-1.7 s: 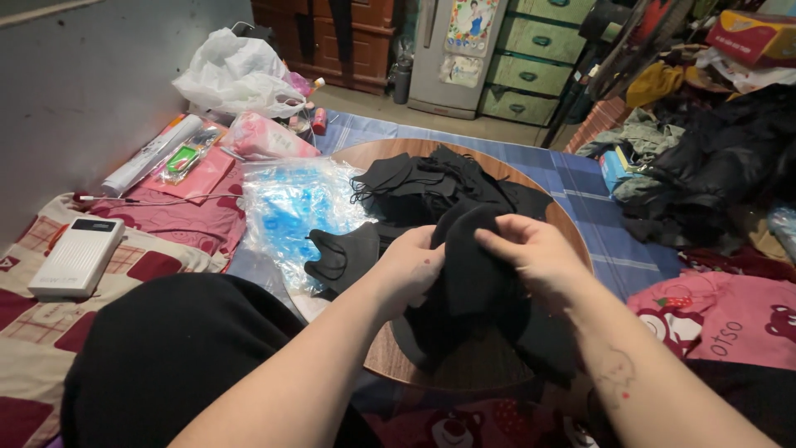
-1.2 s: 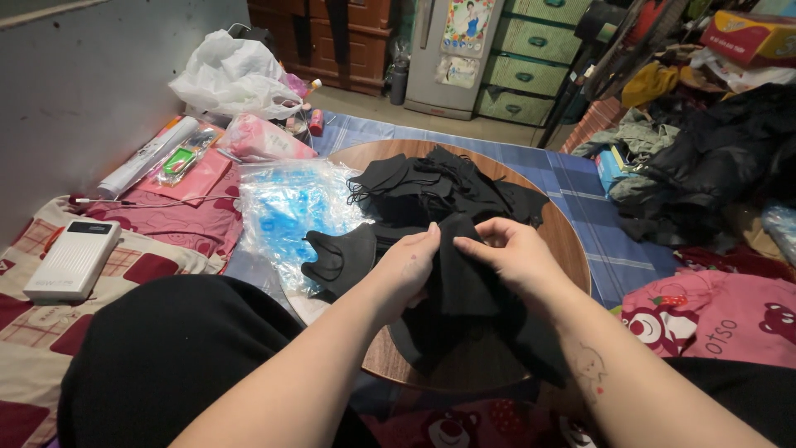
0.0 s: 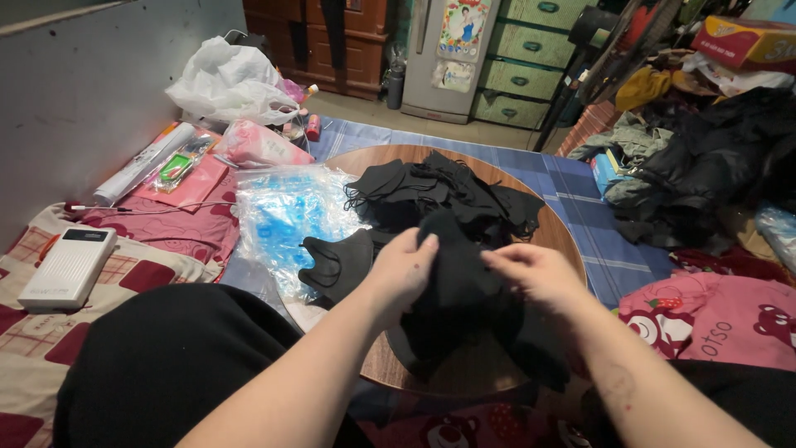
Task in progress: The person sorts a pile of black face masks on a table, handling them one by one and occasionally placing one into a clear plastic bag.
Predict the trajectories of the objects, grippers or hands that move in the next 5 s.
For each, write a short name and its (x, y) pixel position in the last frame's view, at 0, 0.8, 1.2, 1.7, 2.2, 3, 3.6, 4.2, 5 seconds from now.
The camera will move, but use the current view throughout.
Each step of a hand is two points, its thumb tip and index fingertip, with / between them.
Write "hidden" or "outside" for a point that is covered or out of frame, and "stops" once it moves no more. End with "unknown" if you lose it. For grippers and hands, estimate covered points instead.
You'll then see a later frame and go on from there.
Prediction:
stack of black face masks: (455, 268) (456, 269) (457, 271) (456, 269) (460, 278) (464, 282) (466, 280) (465, 277) (458, 264)
black face mask: (540, 346) (540, 346) (538, 342) (584, 249) (475, 272) (467, 277) hidden hidden hidden
left hand: (427, 232)/(431, 239) (419, 236)/(431, 244) (421, 236)/(429, 245) (422, 236)/(431, 244) (456, 243)/(457, 259) (451, 222)/(452, 245) (475, 247)/(472, 258) (471, 246)/(469, 249) (426, 232)/(438, 237)
right hand: (482, 254)/(487, 256) (535, 397)/(519, 321) (556, 355)/(532, 321) (596, 239)/(600, 256) (472, 254)/(482, 256) (460, 262)/(472, 264) (464, 264)/(478, 261) (460, 264)/(477, 244) (557, 406)/(518, 329)

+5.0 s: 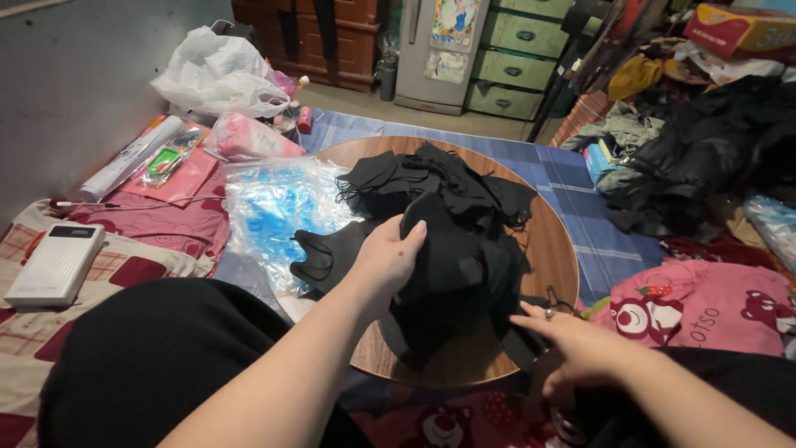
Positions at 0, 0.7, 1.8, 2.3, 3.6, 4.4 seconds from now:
stack of black face masks: (450, 254) (448, 251) (447, 261) (453, 260) (429, 241) (435, 241)
black face mask: (525, 343) (523, 347) (458, 257) (456, 256) hidden hidden
left hand: (418, 221)/(431, 227) (414, 219)/(427, 226) (443, 211)/(451, 223) (444, 207)/(454, 224) (403, 193)/(438, 210) (410, 198)/(436, 211)
right hand: (550, 392)/(512, 318) (540, 397)/(505, 319) (459, 241)/(463, 241) (452, 243)/(460, 242) (446, 262)/(444, 249) (432, 299)/(428, 295)

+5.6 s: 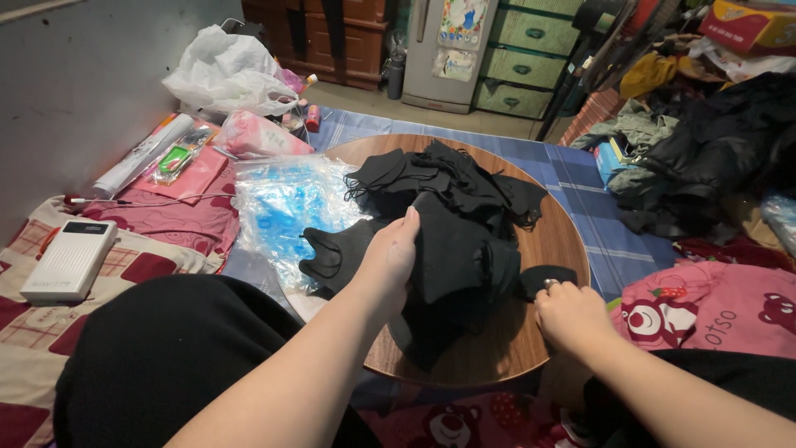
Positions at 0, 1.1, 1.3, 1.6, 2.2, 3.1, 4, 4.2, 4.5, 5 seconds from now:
stack of black face masks: (453, 254) (462, 276) (463, 268) (465, 265) (463, 271) (457, 260) (455, 264) (456, 265) (461, 262) (462, 261)
black face mask: (547, 284) (472, 276) (473, 264) (471, 263) hidden hidden hidden hidden hidden hidden
black face mask: hidden hidden hidden hidden hidden hidden (509, 235) (507, 234) (540, 206) (469, 252)
left hand: (416, 202)/(429, 220) (438, 215)/(439, 235) (435, 210)/(439, 231) (451, 208)/(454, 232) (466, 227)/(450, 235) (428, 220)/(419, 232) (433, 227)/(420, 237) (433, 229)/(420, 238) (440, 224)/(427, 237) (436, 202)/(452, 234)
right hand: (535, 305)/(545, 301) (473, 245)/(479, 243) (478, 230)/(486, 223) (463, 223)/(473, 220) (469, 228)/(464, 211) (472, 205)/(474, 195) (519, 253)/(527, 233) (531, 230)/(545, 233) (562, 188)/(561, 194) (463, 224)/(466, 219)

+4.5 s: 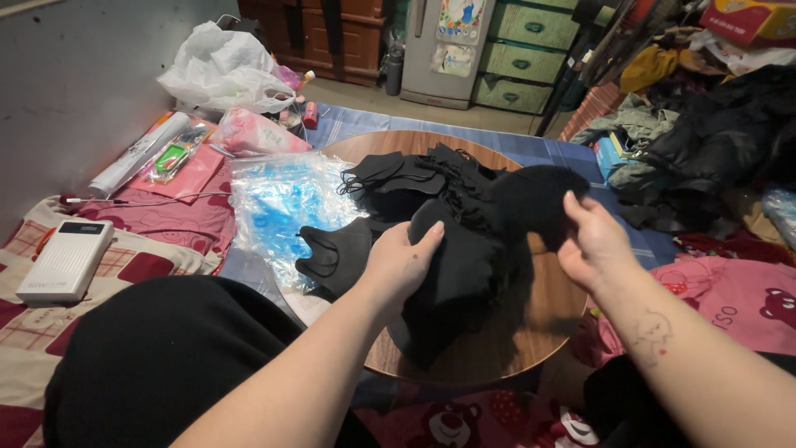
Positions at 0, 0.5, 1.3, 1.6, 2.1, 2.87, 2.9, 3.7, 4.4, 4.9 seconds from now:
black face mask: (537, 202) (465, 248) (468, 255) hidden hidden hidden hidden hidden hidden hidden
black face mask: hidden hidden hidden hidden (528, 256) (556, 231) (555, 229) (463, 252) (470, 257) hidden
left hand: (436, 221)/(423, 234) (430, 199)/(448, 231) (461, 217)/(455, 222) (447, 210)/(444, 213) (437, 215)/(428, 218) (436, 219)/(423, 223) (436, 220)/(423, 224) (439, 204)/(447, 225) (451, 209)/(445, 223) (450, 217)/(444, 225)
right hand: (559, 183)/(559, 190) (459, 220)/(463, 215) (459, 218)/(474, 207) (469, 226)/(471, 228) (570, 241)/(564, 252) (567, 232)/(573, 239) (568, 226)/(574, 235) (459, 237)/(463, 223) (467, 241)/(472, 229) (465, 239)/(478, 226)

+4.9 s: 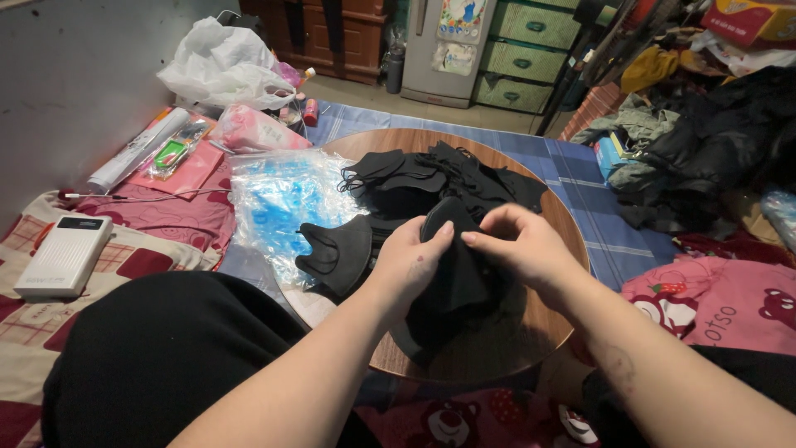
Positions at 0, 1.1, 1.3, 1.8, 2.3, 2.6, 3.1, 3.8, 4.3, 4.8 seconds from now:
black face mask: hidden hidden (494, 216) (510, 227) (516, 195) (473, 247) (460, 247) (473, 244) hidden hidden
left hand: (451, 217)/(445, 225) (434, 214)/(429, 222) (434, 214)/(429, 222) (437, 215)/(431, 224) (438, 217)/(430, 228) (439, 205)/(441, 224) (404, 190)/(431, 217) (454, 215)/(443, 218) (432, 217)/(426, 215) (436, 223)/(427, 223)
right hand: (465, 239)/(479, 226) (516, 212)/(513, 219) (508, 203)/(509, 213) (531, 231)/(535, 228) (524, 181)/(521, 186) (466, 231)/(470, 222) (448, 229)/(455, 222) (462, 202)/(472, 199) (492, 218)/(491, 230) (497, 209)/(502, 222)

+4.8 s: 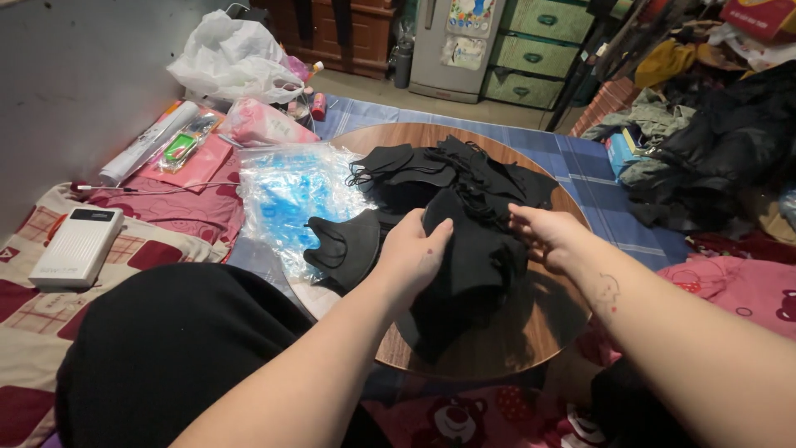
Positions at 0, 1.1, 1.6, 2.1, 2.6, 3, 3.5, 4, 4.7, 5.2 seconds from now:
stack of black face masks: (473, 249) (475, 252) (467, 249) (471, 250) (475, 250) (469, 235) (472, 236) (471, 246) (536, 254) (522, 259)
black face mask: (502, 209) (535, 183) (482, 242) (476, 245) (480, 248) hidden hidden hidden hidden hidden
left hand: (446, 218)/(436, 219) (450, 217)/(435, 219) (462, 199)/(456, 218) (428, 176)/(446, 212) (471, 213)/(455, 214) (452, 196)/(444, 198) (461, 201)/(450, 198) (462, 187)/(452, 206) (265, 216)/(248, 207) (268, 216)/(259, 207)
right hand: (506, 205)/(511, 219) (549, 168)/(547, 178) (479, 220)/(480, 220) (469, 224)/(475, 222) (474, 224)/(481, 226) (511, 213)/(509, 203) (506, 244)/(505, 241) (476, 226)/(473, 226) (550, 239)/(544, 251) (536, 243)/(531, 257)

